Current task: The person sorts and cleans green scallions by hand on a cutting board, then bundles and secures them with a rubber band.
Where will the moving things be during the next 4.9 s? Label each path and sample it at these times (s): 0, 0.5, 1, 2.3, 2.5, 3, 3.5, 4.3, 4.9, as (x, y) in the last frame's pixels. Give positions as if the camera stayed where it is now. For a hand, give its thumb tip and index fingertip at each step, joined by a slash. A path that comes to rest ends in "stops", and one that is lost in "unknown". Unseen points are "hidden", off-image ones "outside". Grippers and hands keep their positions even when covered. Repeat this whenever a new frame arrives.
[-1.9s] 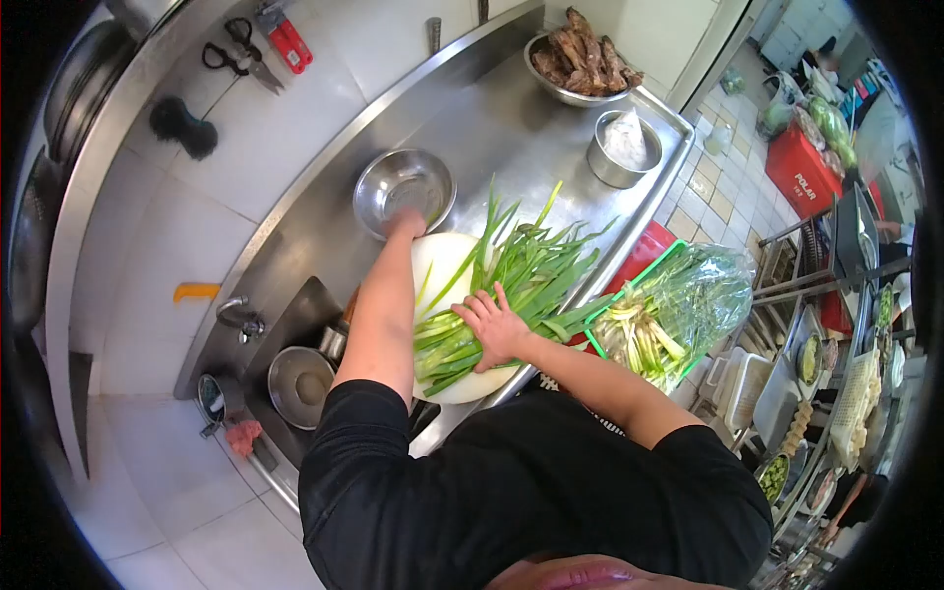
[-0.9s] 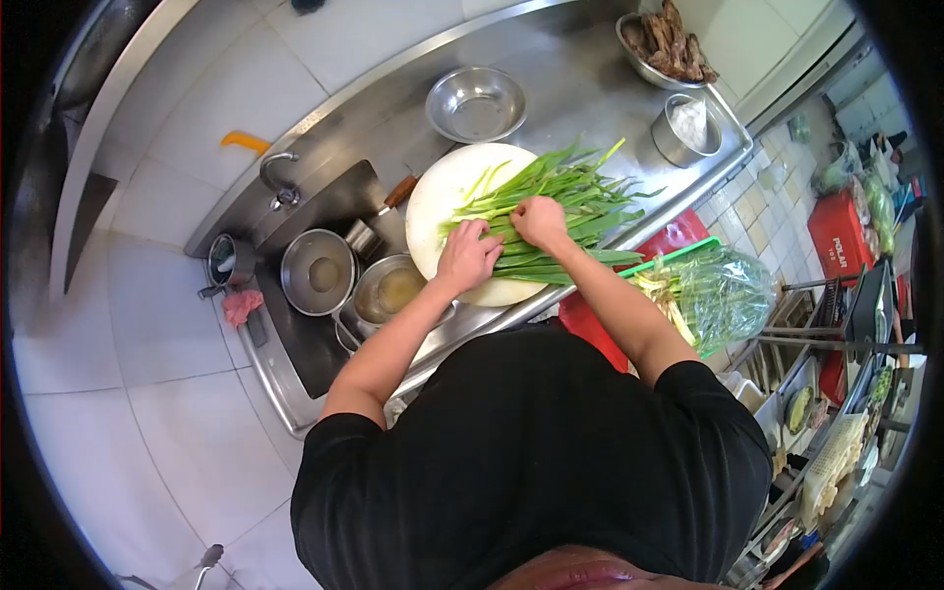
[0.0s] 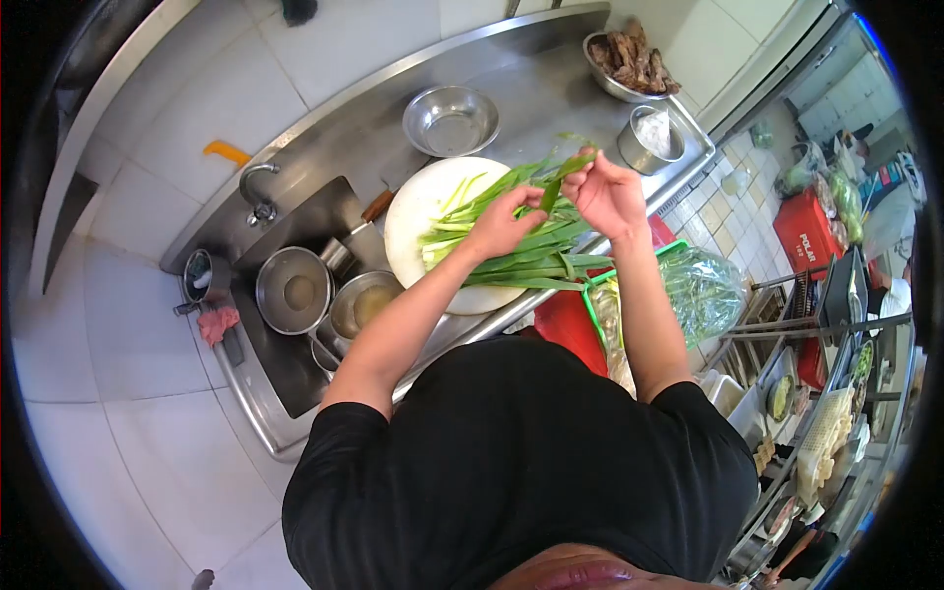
left hand: (544, 214)/(541, 193) (467, 212)/(472, 217) (416, 188)/(421, 185) (386, 222)/(387, 221) (426, 238)/(426, 234) (467, 295)/(460, 288) (490, 217)/(482, 212) (532, 281)/(533, 275) (528, 223)/(529, 215)
right hand: (595, 150)/(586, 153) (620, 155)/(621, 146) (531, 191)/(522, 179) (552, 167)/(549, 167) (518, 188)/(511, 162) (482, 270)/(489, 288) (538, 205)/(532, 206) (523, 236)/(531, 251) (545, 222)/(553, 218)

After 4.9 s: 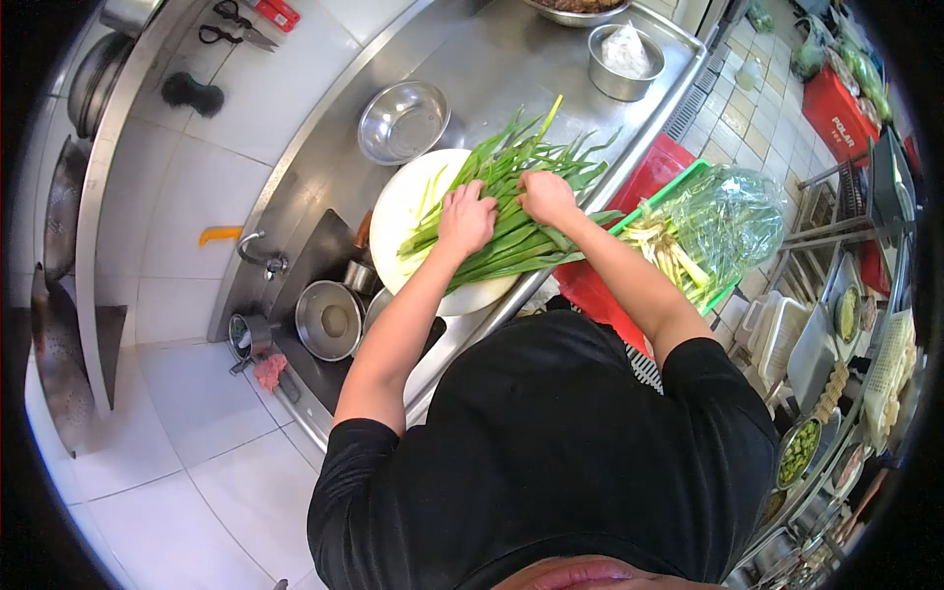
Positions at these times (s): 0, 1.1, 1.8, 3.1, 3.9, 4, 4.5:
bunch of green scallions: (501, 204) (496, 221) (473, 216) (473, 216) (497, 210) (496, 212) (495, 219)
left hand: (494, 208)/(494, 199) (460, 196)/(464, 184) (498, 167)/(505, 147) (479, 283)/(474, 285) (464, 220)/(461, 214) (466, 221)/(462, 216) (444, 196)/(439, 185)
right hand: (518, 198)/(527, 190) (480, 158)/(479, 151) (510, 65)/(510, 68) (502, 230)/(504, 245) (510, 174)/(512, 165) (498, 171)/(490, 160) (444, 170)/(438, 156)

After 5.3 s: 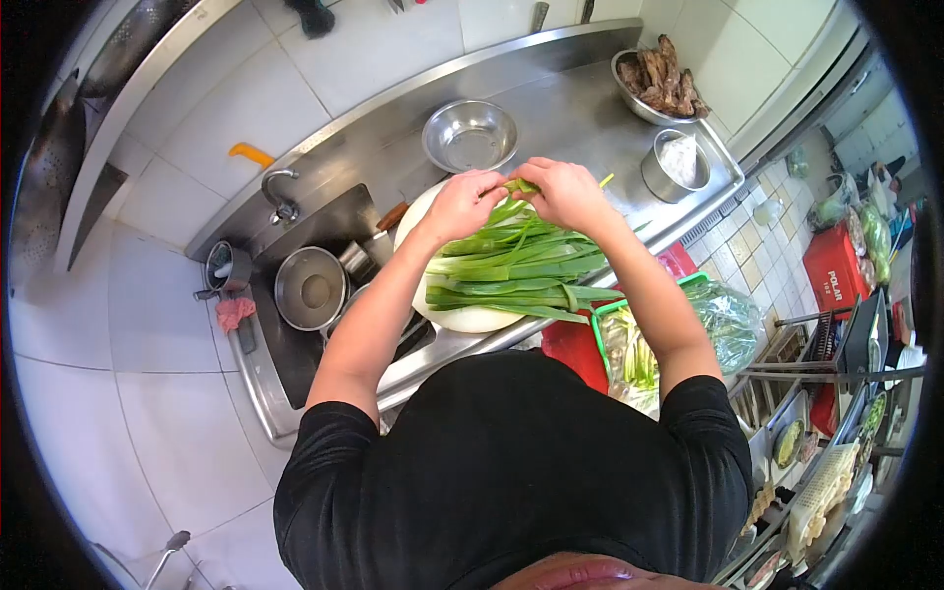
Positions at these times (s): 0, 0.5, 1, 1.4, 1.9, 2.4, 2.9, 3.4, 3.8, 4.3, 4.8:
bunch of green scallions: (519, 258) (519, 258) (519, 258) (519, 258) (519, 258) (519, 258) (519, 258) (519, 258) (519, 258) (527, 246) (530, 241)
wilted scallion leaf scraps: (518, 187) (509, 197) (405, 315) (337, 396) (384, 451) (384, 451) (384, 451) (384, 451) hidden hidden hidden
trash bin with plastic liner: hidden hidden hidden (385, 466) (379, 462) (381, 455) (377, 451) (381, 443) stops
left hand: (505, 187)/(506, 181) (494, 167)/(518, 195) (468, 256)/(469, 243) (302, 395)/(329, 400) (355, 490)/(344, 488) (429, 504)/(430, 498) (412, 456)/(411, 450) (429, 450)/(426, 444) (475, 414)/(477, 406) (527, 284)/(532, 252) (561, 266)/(562, 246)
right hand: (532, 192)/(517, 170) (529, 191)/(535, 195) (464, 227)/(462, 238) (483, 274)/(485, 273) unknown

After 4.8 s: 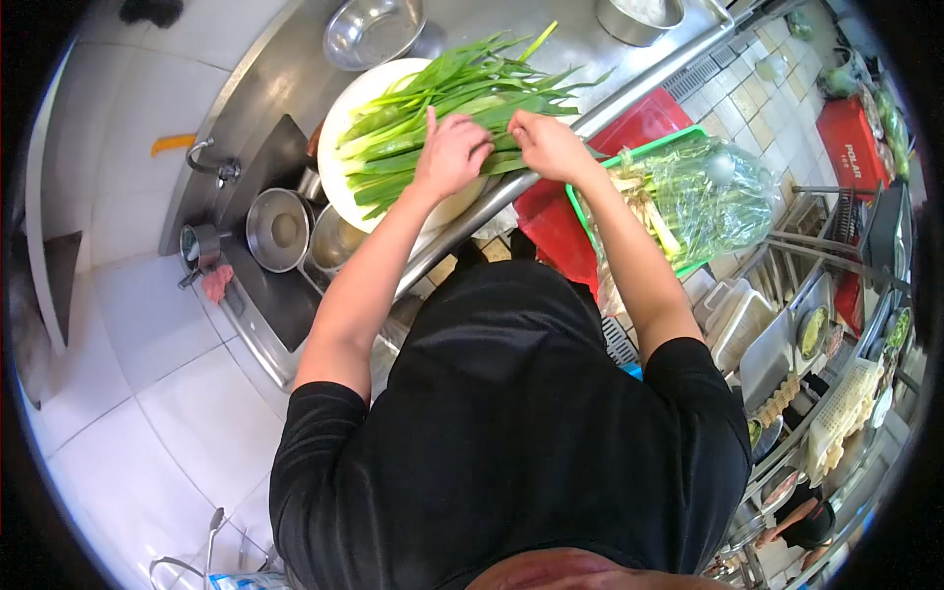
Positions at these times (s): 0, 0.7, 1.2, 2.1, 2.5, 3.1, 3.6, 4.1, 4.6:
left hand: (488, 141)/(485, 116) (465, 139)/(471, 130) (475, 168)/(475, 153) (463, 169)/(467, 163) (461, 164)/(462, 146) (442, 175)/(454, 158) (479, 161)/(482, 141) (485, 134)/(488, 121) (473, 142)/(474, 135)
right hand: (512, 129)/(516, 125) (507, 136)/(516, 128) (502, 166)/(508, 153) (480, 149)/(480, 164) (499, 134)/(500, 135) (471, 161)/(466, 165) (512, 161)/(527, 164) (529, 138)/(525, 130) (498, 151)/(491, 126)

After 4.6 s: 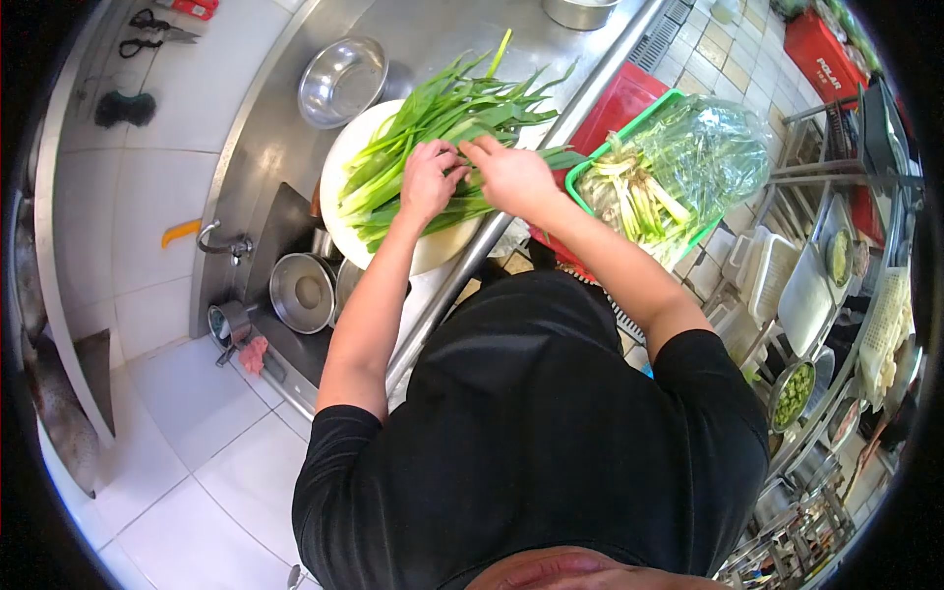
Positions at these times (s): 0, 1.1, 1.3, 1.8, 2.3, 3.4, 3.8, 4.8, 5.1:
left hand: (463, 168)/(462, 161) (462, 163)/(452, 131) (474, 170)/(487, 151) (461, 162)/(467, 162) (465, 163)/(463, 146) (463, 171)/(462, 164) (459, 160)/(452, 145) (454, 178)/(455, 171) (456, 162)/(455, 150)
right hand: (488, 170)/(474, 148) (511, 159)/(514, 144) (501, 177)/(503, 159) (497, 158)/(503, 142) (502, 169)/(508, 157) (494, 132)/(502, 135) (473, 155)/(467, 142) (484, 115)/(486, 120) (467, 116)/(487, 109)

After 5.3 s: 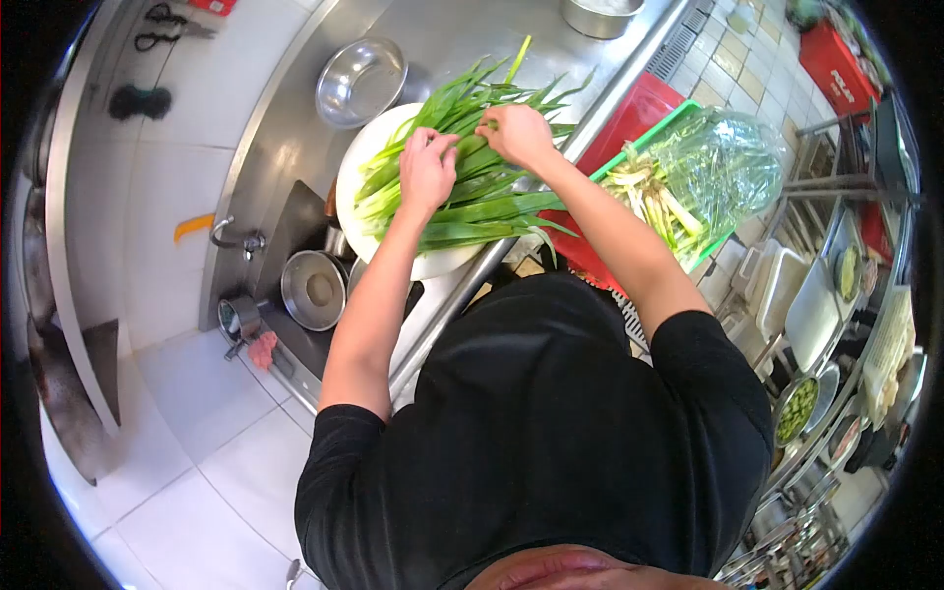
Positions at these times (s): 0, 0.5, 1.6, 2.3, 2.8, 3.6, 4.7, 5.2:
bunch of green scallions: (460, 165) (453, 170) (453, 170) (453, 170) (445, 169) (442, 170) (447, 188) (440, 165)
left hand: (453, 148)/(456, 135) (463, 138)/(459, 126) (482, 149)/(480, 149) (482, 199)/(436, 130) (411, 262)/(412, 251) (381, 323)/(361, 307) (426, 230)/(405, 182) (391, 229)/(394, 171)
right hand: (479, 129)/(484, 120) (521, 87)/(521, 88) (484, 136)/(492, 150) (561, 136)/(554, 141) (482, 204)/(484, 165) (418, 203)/(395, 171) (459, 266)/(449, 259) (431, 208)/(430, 203)

